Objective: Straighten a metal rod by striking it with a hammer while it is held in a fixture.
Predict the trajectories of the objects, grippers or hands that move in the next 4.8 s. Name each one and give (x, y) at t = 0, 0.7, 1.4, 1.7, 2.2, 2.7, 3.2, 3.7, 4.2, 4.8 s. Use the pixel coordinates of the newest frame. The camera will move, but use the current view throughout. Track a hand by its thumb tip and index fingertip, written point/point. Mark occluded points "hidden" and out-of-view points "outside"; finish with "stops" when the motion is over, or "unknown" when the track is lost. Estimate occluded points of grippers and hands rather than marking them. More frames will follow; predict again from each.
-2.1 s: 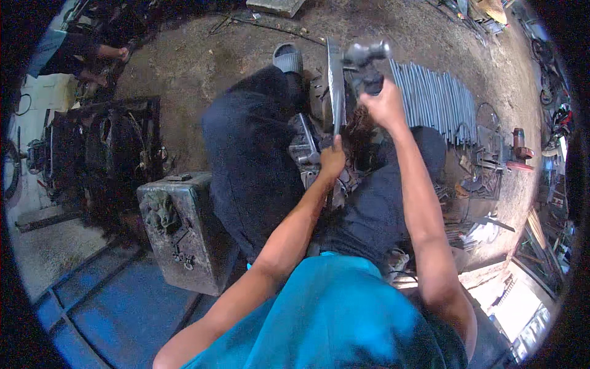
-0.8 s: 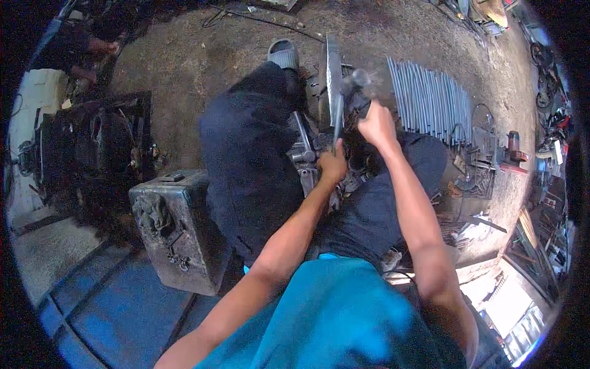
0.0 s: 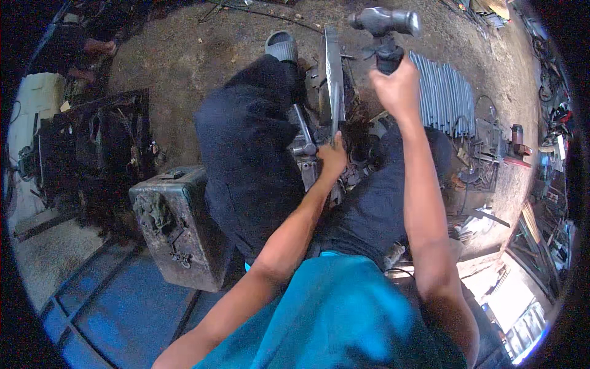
ball-peen hammer with black wrapped handle: (386, 42) (364, 80) (398, 33) (362, 80) (361, 77) (363, 82) (359, 81) (365, 81) (359, 75) (390, 59)
left hand: (339, 131)/(335, 147) (350, 133)/(347, 146) (350, 132)/(343, 146) (351, 132)/(341, 145) (352, 132)/(347, 144) (343, 125)/(344, 144) (346, 132)/(337, 143) (345, 133)/(341, 146) (345, 138)/(341, 148) (341, 136)/(339, 148)
right hand: (373, 73)/(381, 59) (374, 99)/(379, 89) (392, 63)/(400, 57) (378, 99)/(380, 91) (380, 101)/(383, 94) (374, 103)/(378, 94) (376, 104)/(380, 92) (375, 99)/(381, 89) (379, 98)/(383, 90) (381, 84)/(385, 79)

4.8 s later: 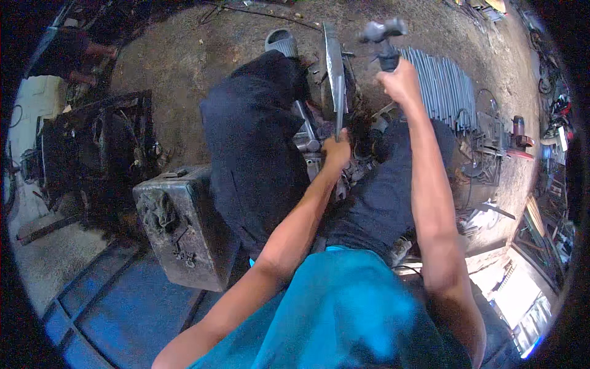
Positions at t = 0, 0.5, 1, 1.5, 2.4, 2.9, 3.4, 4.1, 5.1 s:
ball-peen hammer with black wrapped handle: (385, 48) (373, 31) (401, 36) (399, 50) (391, 58) (380, 62) (369, 70) (389, 33) (393, 41)
right hand: (378, 72)/(381, 68) (367, 68)/(375, 60) (377, 63)/(385, 57) (378, 71)/(389, 63) (380, 75)/(384, 62) (376, 81)/(377, 63) (375, 79)/(378, 68) (382, 57)/(385, 43) (376, 57)/(384, 50)

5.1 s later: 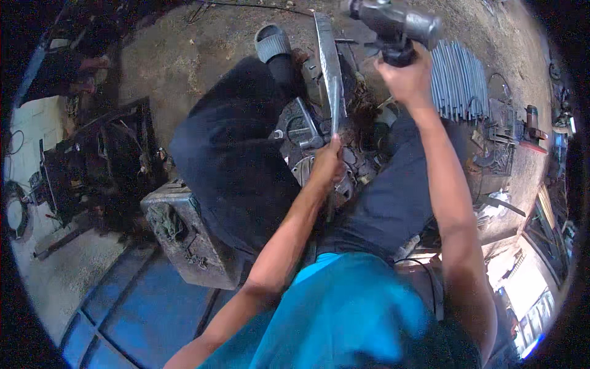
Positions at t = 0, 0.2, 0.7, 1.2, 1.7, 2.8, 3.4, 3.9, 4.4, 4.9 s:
ball-peen hammer with black wrapped handle: (395, 39) (362, 75) (360, 73) (371, 57) (391, 37) (390, 46) (359, 80) (357, 79) (364, 82) (352, 85)
right hand: (375, 60)/(385, 49) (379, 92)/(381, 75) (372, 90)/(374, 75) (374, 80)/(376, 63) (387, 69)/(389, 55) (375, 78)/(382, 60) (371, 93)/(374, 78) (376, 97)/(382, 89) (383, 97)/(387, 89) (368, 109)/(371, 103)

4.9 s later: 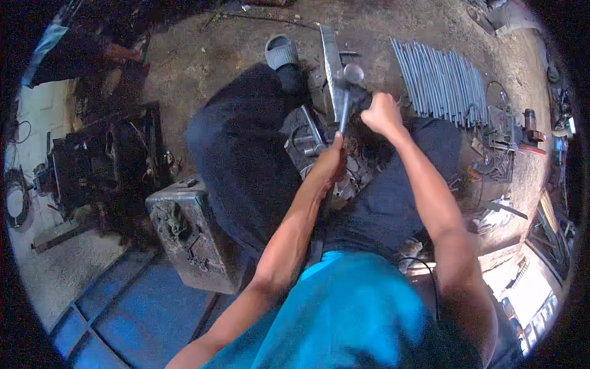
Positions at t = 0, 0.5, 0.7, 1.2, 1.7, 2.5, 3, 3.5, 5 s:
ball-peen hammer with black wrapped handle: (356, 90) (344, 94) (358, 84) (372, 77) (361, 75) (366, 64) (374, 52) (382, 62) (362, 78)
gray metal rod: (340, 133) (334, 131) (336, 129) (330, 131) (333, 131) (327, 134) stops
left hand: (340, 133)/(349, 154) (333, 127)/(338, 145) (337, 126)/(344, 143) (332, 127)/(346, 137) (336, 132)/(348, 143) (333, 135)/(326, 151) (333, 138)/(328, 149) (336, 138)/(328, 150) (328, 135)/(328, 158)
right hand: (371, 112)/(374, 108) (361, 117)/(361, 113) (363, 115)/(367, 110) (364, 113)/(366, 113) (364, 106)/(369, 104) (368, 97)/(374, 93) (372, 87)/(376, 81) (376, 88)/(379, 79) (375, 104)/(381, 97)

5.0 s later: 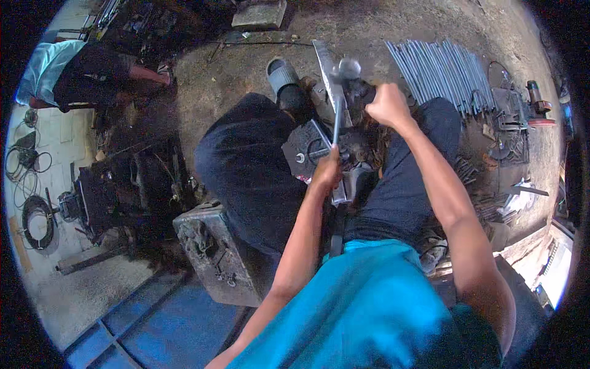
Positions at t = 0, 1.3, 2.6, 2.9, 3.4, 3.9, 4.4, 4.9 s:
ball-peen hammer with black wrapped handle: (354, 83) (356, 87) (371, 29) (353, 83) (359, 75) (386, 54) (373, 29) (360, 75)
right hand: (371, 105)/(376, 98) (368, 112)/(373, 106) (359, 37)/(365, 47) (349, 96)/(363, 93) (357, 91)/(364, 81) (348, 20)/(355, 21) (373, 59)/(382, 59) (373, 99)/(374, 86)

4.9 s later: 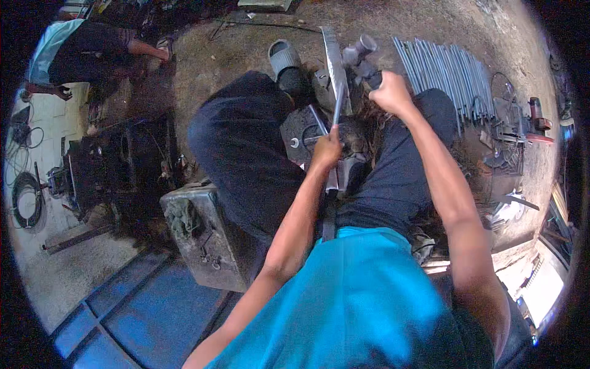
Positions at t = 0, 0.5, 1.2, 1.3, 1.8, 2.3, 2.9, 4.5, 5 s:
ball-peen hammer with black wrapped handle: (364, 65) (372, 51) (355, 76) (364, 55) (367, 58) (419, 3) (394, 34) (371, 48) (430, 9)
right hand: (375, 90)/(378, 77) (371, 72)/(373, 57) (371, 89)/(373, 77) (371, 79)/(376, 70) (376, 82)/(380, 72) (378, 7)/(392, 7) outside (368, 68)/(375, 58) (392, 11)/(403, 11)

